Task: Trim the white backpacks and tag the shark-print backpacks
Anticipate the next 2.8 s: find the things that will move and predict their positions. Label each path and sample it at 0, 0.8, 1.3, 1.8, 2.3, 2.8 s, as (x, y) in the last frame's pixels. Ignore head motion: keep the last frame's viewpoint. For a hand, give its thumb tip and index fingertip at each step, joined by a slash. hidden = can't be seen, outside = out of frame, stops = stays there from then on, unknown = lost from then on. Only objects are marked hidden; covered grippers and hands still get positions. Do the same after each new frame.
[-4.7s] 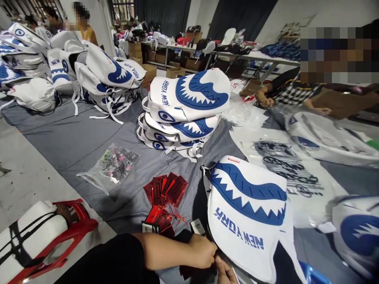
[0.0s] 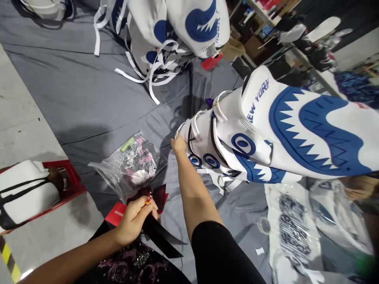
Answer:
stack of shark-print backpacks: (269, 136) (293, 216) outside stops
bunch of red hang tags: (147, 217) outside (154, 235) (149, 232) (150, 234) (150, 223)
left hand: (152, 203)/(155, 215) (184, 282)/(181, 276) (179, 235)/(177, 232) (169, 219)/(171, 216) (166, 217)/(166, 212) (171, 203)/(168, 200)
right hand: (172, 140)/(176, 137) outside/(214, 280) outside (172, 219)/(169, 215) (177, 218)/(172, 218) (177, 208)/(171, 207)

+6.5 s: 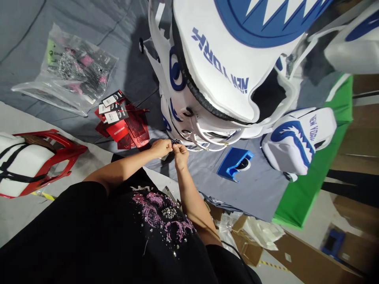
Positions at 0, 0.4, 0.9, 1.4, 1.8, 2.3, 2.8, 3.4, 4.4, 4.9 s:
bunch of red hang tags: (123, 122) (123, 122) (123, 122) (123, 122) (123, 122) (123, 122) (123, 122) (123, 122) (125, 128) (128, 129)
left hand: (171, 149)/(170, 149) (171, 150)/(171, 153) (171, 149)/(171, 150) (174, 148)/(171, 149) (172, 148)/(172, 148) (172, 148)/(171, 145) (172, 148)/(171, 146) (170, 148)/(168, 146) (127, 108)/(130, 111) (110, 105)/(114, 106)
right hand: (174, 143)/(174, 147) (173, 144)/(174, 147) (173, 145)/(174, 148) (174, 145)/(174, 148) (174, 144)/(175, 146) (174, 143)/(175, 145) (173, 143)/(174, 145) (173, 142)/(173, 147) (139, 109)/(136, 110) (141, 111)/(140, 107)

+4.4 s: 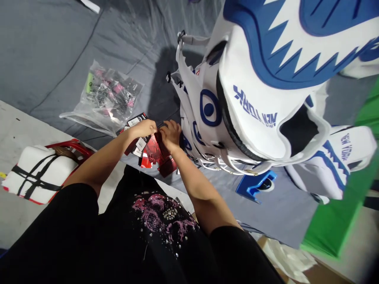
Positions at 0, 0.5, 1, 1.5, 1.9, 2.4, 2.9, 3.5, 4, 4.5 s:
bunch of red hang tags: (151, 150) (152, 150) (151, 158) (145, 150) (144, 149) (146, 147) (143, 145) (139, 142) stops
hang tag with black barcode card: hidden (143, 122) (147, 143) (134, 126) (135, 122) (135, 119) (136, 117) (135, 118) (136, 119) (137, 114)
left hand: (152, 131)/(155, 133) (140, 131)/(144, 131) (155, 120)/(152, 124) (124, 134)/(124, 134) (128, 125)/(129, 126) (143, 98)/(144, 101) (146, 97)/(150, 98) (146, 100)/(150, 102) (146, 102)/(150, 103) (163, 132)/(164, 132)
right hand: (162, 131)/(159, 131) (164, 133)/(162, 127) (171, 159)/(167, 154) (158, 150)/(164, 142) (154, 150)/(163, 141) (166, 138)/(166, 139) (129, 152)/(130, 145) (159, 138)/(160, 140) (163, 137)/(163, 138) (158, 137)/(162, 140)

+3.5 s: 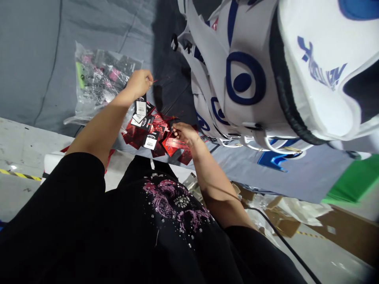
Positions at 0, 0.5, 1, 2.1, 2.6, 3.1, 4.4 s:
red hang tag with string: (176, 144) (181, 146) (179, 146) (195, 155) (195, 160) (196, 159) (198, 161)
left hand: (148, 84)/(153, 85) (150, 86)/(154, 87) (174, 118)/(175, 117) (199, 153)/(199, 157) (214, 143)/(216, 143) (217, 142)/(218, 143) (225, 153)/(222, 155)
right hand: (171, 125)/(173, 128) (175, 124)/(176, 126) (171, 125)/(175, 128) (220, 155)/(223, 145) (240, 151)/(238, 142) (238, 146)/(229, 146) (235, 156)/(235, 154)

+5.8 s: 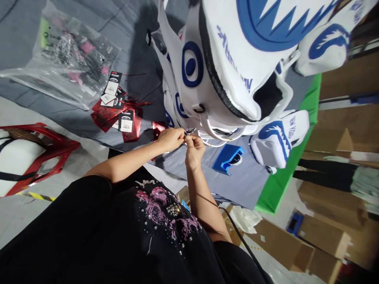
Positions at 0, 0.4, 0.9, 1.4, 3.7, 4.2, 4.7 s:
red hang tag with string: (161, 144) (159, 141) (164, 144) (163, 143) (171, 149) (171, 145) (170, 157)
left hand: (183, 138)/(182, 139) (183, 140)/(183, 144) (175, 124)/(176, 124) (179, 136)/(182, 136) unknown
right hand: (188, 136)/(187, 138) (187, 137)/(187, 138) (185, 135)/(187, 137) (191, 135)/(191, 138) (181, 128)/(183, 132) (177, 129)/(181, 131) (191, 136)/(192, 140)

